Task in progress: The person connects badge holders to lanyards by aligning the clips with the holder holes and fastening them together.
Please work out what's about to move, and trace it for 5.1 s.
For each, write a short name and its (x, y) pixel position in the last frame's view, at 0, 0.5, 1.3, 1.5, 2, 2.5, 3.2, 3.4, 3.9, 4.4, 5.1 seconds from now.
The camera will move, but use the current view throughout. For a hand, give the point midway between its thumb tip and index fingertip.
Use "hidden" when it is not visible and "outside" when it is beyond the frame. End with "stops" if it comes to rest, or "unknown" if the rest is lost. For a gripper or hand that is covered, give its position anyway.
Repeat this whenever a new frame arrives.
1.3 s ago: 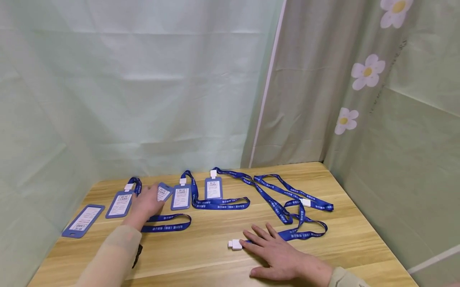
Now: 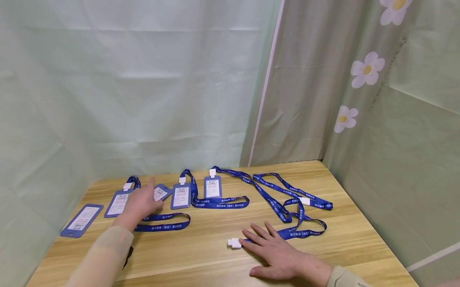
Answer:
blue badge holder: (160, 195) (169, 198) (190, 250) (189, 251) (189, 251) (194, 251) (199, 254) (201, 247) (201, 238) (205, 240) (205, 240)
blue lanyard with white clip: hidden hidden (293, 233) (293, 234) (293, 234) (299, 235) (303, 235) (303, 234) (305, 230) (301, 230) (299, 232)
left hand: (148, 191) (159, 196) (186, 248) (185, 252) (173, 253) (179, 253) (183, 254) (186, 247) (186, 238) stops

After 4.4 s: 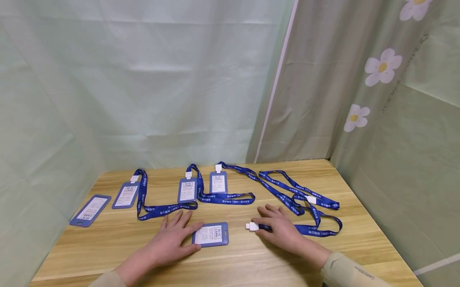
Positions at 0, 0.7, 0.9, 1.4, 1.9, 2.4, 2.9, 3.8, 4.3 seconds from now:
blue lanyard with white clip: (307, 230) (304, 231) (304, 230) (302, 229) (301, 229) (299, 229) stops
right hand: (247, 227) (243, 229) (243, 229) (241, 229) (239, 229) (235, 232) stops

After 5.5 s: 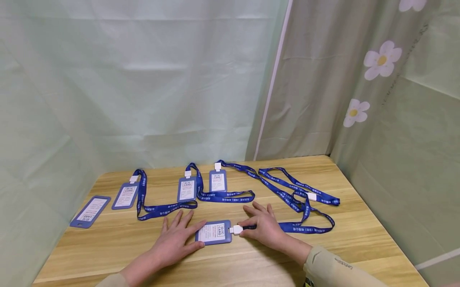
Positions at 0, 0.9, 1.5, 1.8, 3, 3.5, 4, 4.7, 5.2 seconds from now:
blue badge holder: hidden hidden hidden hidden (213, 232) (212, 233) (208, 233) (195, 225) (168, 206)
blue lanyard with white clip: hidden (295, 227) (295, 227) (295, 227) (294, 227) (293, 227) (291, 226) (286, 224) (252, 208)

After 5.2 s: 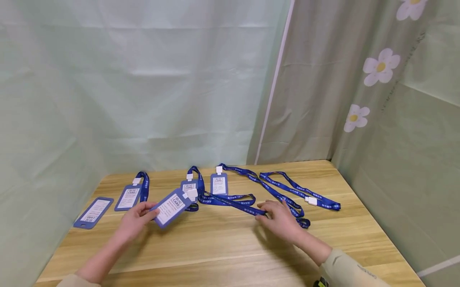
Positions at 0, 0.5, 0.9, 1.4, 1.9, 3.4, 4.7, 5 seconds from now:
blue badge holder: (170, 208) (150, 192) (150, 191) (160, 195) (162, 199) stops
blue lanyard with white clip: (252, 210) (223, 200) (200, 202) (192, 208) (191, 212) (195, 210) stops
left hand: (151, 209) (129, 197) (131, 198) (139, 201) (142, 209) (172, 203) (231, 226) (241, 230)
right hand: (249, 218) (224, 205) (196, 206) (196, 210) (193, 215) (227, 204) (291, 198) (297, 198)

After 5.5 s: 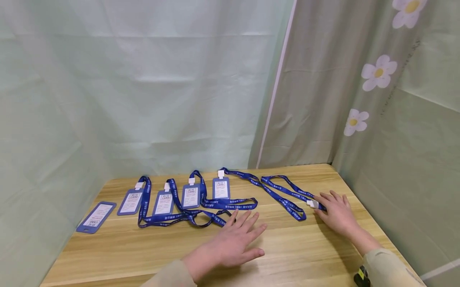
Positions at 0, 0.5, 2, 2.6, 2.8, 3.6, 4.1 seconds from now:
blue lanyard with white clip: (300, 192) (300, 193) (362, 216) (350, 235) stops
right hand: (307, 204) (307, 204) (328, 168) (272, 233) (270, 233) stops

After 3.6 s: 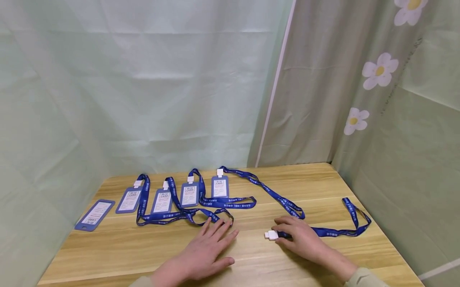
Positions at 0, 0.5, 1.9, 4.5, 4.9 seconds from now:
blue badge holder: (95, 214) (95, 214) (96, 213) (130, 244) (131, 242)
left hand: (229, 245) (185, 223) (99, 216) (131, 240) (123, 247)

